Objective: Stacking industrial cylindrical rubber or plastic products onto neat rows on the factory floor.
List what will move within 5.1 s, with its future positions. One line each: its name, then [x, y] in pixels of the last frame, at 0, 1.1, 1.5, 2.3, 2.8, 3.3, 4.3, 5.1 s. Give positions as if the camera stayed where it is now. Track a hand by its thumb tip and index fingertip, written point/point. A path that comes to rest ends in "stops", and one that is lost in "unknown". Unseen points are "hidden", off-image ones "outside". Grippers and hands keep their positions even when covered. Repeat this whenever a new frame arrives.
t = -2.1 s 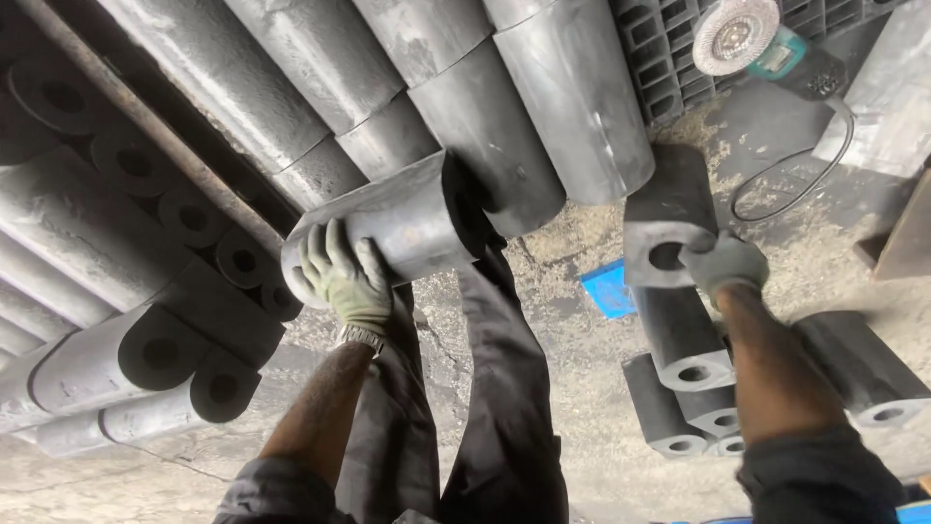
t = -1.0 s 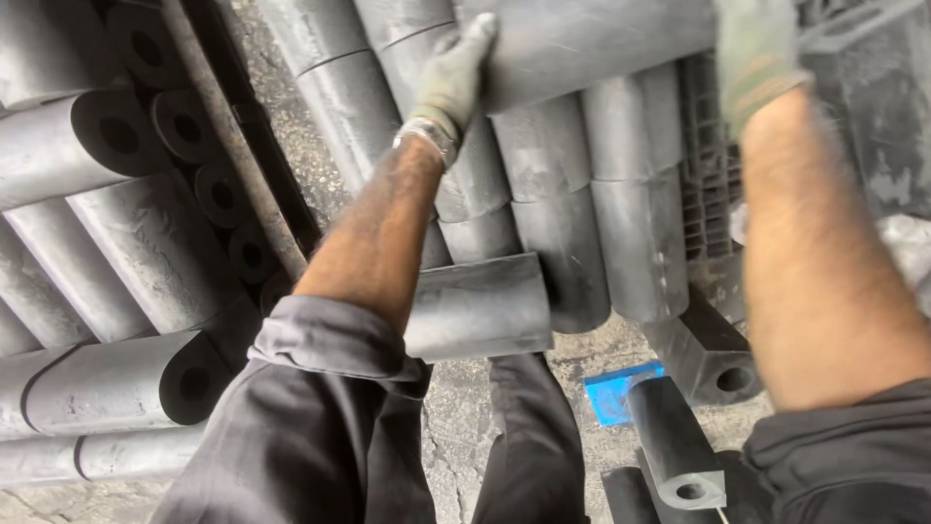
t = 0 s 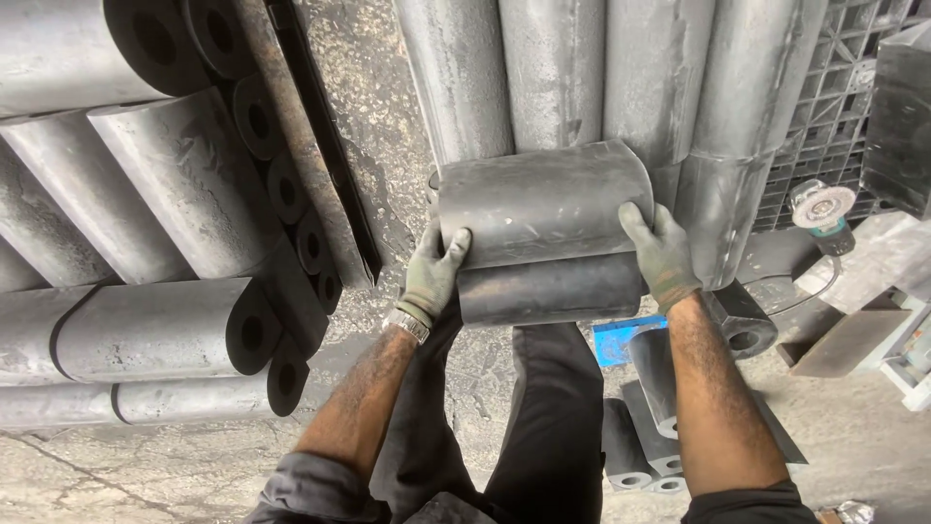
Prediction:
dark D-shaped rubber cylinder: [550, 288] [550, 288] [551, 290] [544, 325] [437, 483] outside outside outside
scuffed grey D-shaped rubber cylinder: [544, 204] [558, 202] [566, 205] [552, 227] [422, 387] [283, 450] outside outside
left hand: [467, 231]/[451, 214] [463, 198]/[444, 207] [464, 227]/[490, 245] [448, 250]/[447, 242] [352, 423]/[362, 393] [219, 500]/[249, 477] outside outside
right hand: [624, 208]/[626, 210] [643, 191]/[648, 197] [683, 199]/[656, 201] [642, 267]/[650, 234] unknown

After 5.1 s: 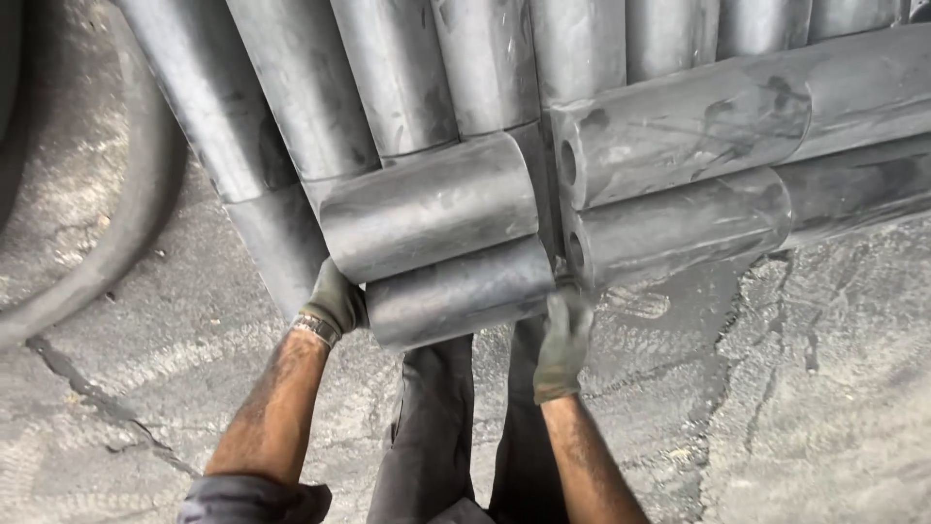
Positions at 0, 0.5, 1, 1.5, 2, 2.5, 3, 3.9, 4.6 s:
dark D-shaped rubber cylinder: [460, 294] [468, 280] [486, 280] [483, 259] [497, 265] [478, 284] [474, 278] [490, 280] [497, 270]
scuffed grey D-shaped rubber cylinder: [429, 208] [439, 195] [465, 194] [467, 171] [454, 179] [453, 190] [466, 177] [468, 187] [472, 177]
left hand: [350, 236]/[381, 253] [352, 232]/[381, 254] [354, 240]/[392, 262] [368, 214]/[401, 248] [368, 210]/[394, 221] [378, 245]/[384, 234] [341, 205]/[349, 207] [367, 197]/[365, 191] [396, 265]/[394, 264]
right hand: [551, 288]/[563, 276] [541, 297]/[535, 285] [540, 300]/[565, 280] [546, 292]/[559, 266] [549, 304]/[577, 272] [561, 317]/[524, 307] [564, 293]/[531, 277] [604, 273]/[573, 242] [572, 289]/[580, 292]

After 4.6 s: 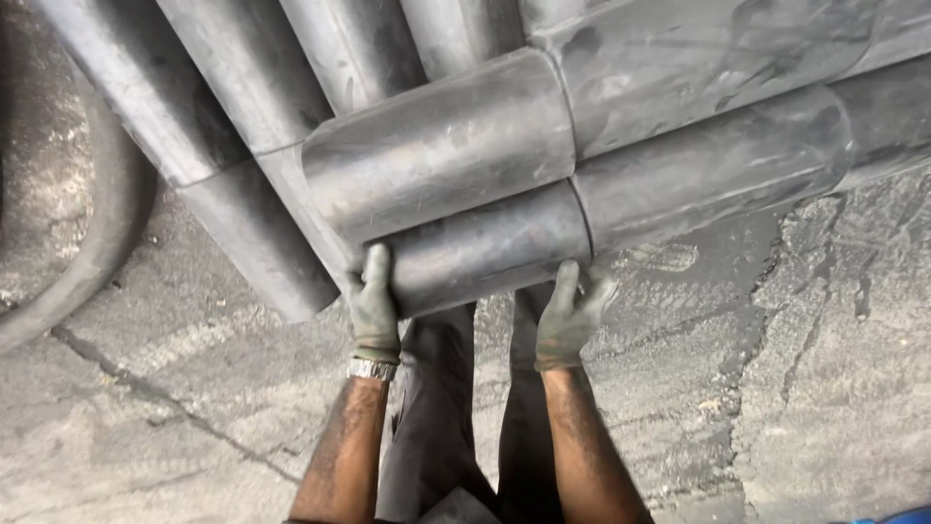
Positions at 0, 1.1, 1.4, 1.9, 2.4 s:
dark D-shaped rubber cylinder: [480, 247] [470, 307] [475, 249] [485, 236] [480, 247]
left hand: [368, 249]/[370, 245] [399, 332]/[401, 334] [377, 276]/[390, 274] [373, 245]/[386, 234] [417, 304]/[375, 294]
right hand: [571, 262]/[582, 264] [552, 311]/[539, 285] [577, 276]/[541, 280] [606, 260]/[566, 236] [585, 297]/[568, 285]

